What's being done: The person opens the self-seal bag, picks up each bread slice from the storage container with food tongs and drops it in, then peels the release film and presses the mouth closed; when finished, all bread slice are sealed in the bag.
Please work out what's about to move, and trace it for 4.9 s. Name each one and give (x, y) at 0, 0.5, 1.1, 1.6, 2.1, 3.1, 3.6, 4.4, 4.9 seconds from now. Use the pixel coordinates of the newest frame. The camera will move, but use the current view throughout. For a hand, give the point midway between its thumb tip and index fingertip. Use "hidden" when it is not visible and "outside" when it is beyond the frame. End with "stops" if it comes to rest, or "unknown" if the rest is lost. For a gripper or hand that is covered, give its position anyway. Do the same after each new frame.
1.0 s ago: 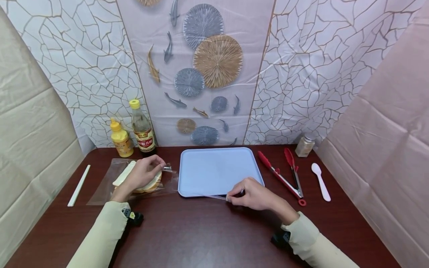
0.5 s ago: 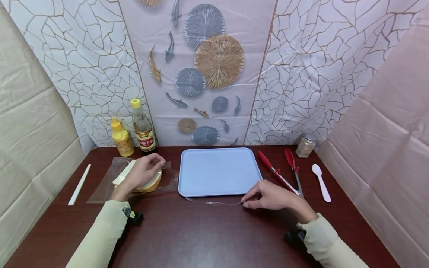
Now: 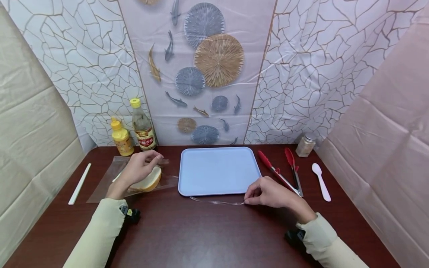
clear self-seal bag with bread slices: (136, 179) (136, 180) (137, 175) (138, 174) (140, 173) (163, 167) (220, 152) (230, 157) (228, 152)
left hand: (167, 157) (165, 161) (156, 145) (157, 142) (157, 142) (161, 132) (204, 118) (221, 124) (209, 117)
right hand: (249, 201) (243, 195) (179, 198) (165, 181) (167, 179) (189, 164) (252, 136) (264, 132) (278, 127)

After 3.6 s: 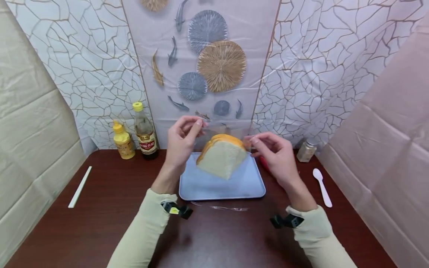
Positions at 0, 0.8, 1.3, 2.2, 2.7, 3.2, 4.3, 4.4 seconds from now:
clear self-seal bag with bread slices: (222, 156) (232, 161) (230, 156) (233, 162) (236, 166) (234, 172) stops
left hand: (206, 122) (224, 128) (211, 121) (208, 123) (209, 128) (205, 133) (211, 137) (211, 138)
right hand: (254, 141) (266, 137) (280, 132) (280, 131) (287, 135) (287, 140) (284, 141) (281, 142)

